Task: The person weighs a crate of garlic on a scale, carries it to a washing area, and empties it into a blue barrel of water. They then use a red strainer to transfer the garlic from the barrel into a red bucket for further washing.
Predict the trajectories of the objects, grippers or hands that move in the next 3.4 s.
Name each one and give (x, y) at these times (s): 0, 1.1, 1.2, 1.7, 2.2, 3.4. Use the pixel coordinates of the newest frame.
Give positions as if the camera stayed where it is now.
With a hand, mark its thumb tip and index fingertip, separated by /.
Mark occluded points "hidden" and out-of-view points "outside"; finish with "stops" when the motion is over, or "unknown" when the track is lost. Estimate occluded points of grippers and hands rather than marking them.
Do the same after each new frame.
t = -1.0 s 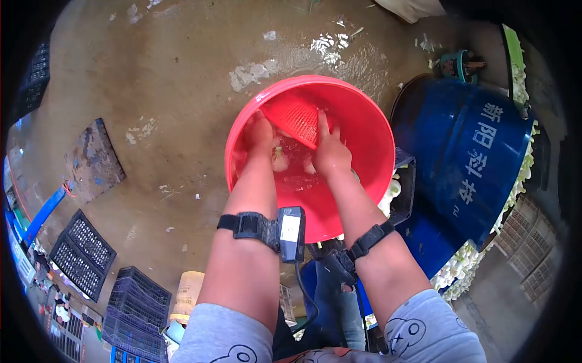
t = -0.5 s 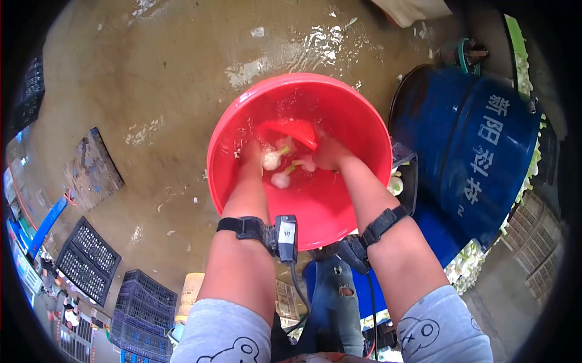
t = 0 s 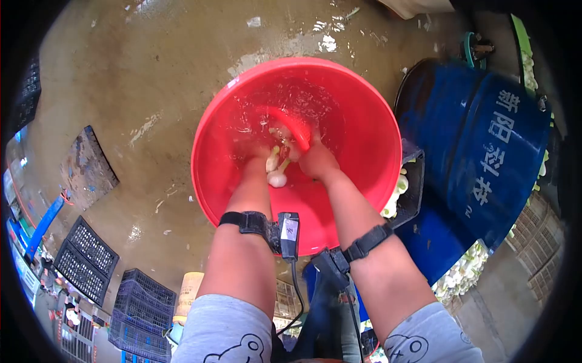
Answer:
red plastic strainer: (287, 127) (374, 239) (407, 280) (444, 223) (377, 203) hidden
red plastic bucket: (296, 156) (296, 156) (296, 156) (296, 156) (273, 154) (311, 86)
bunch of garlic bulbs: (277, 163) (372, 281) (378, 270) (395, 238) (395, 238) hidden
left hand: (271, 145)/(261, 149) (338, 263)/(328, 245) (371, 300)/(368, 272) (351, 277)/(341, 260) (218, 232)/(209, 219) (242, 122)/(259, 124)
right hand: (295, 153)/(318, 126) (424, 277)/(433, 223) (442, 298)/(458, 260) (447, 256)/(466, 235) (393, 258)/(387, 240) outside/(414, 11)

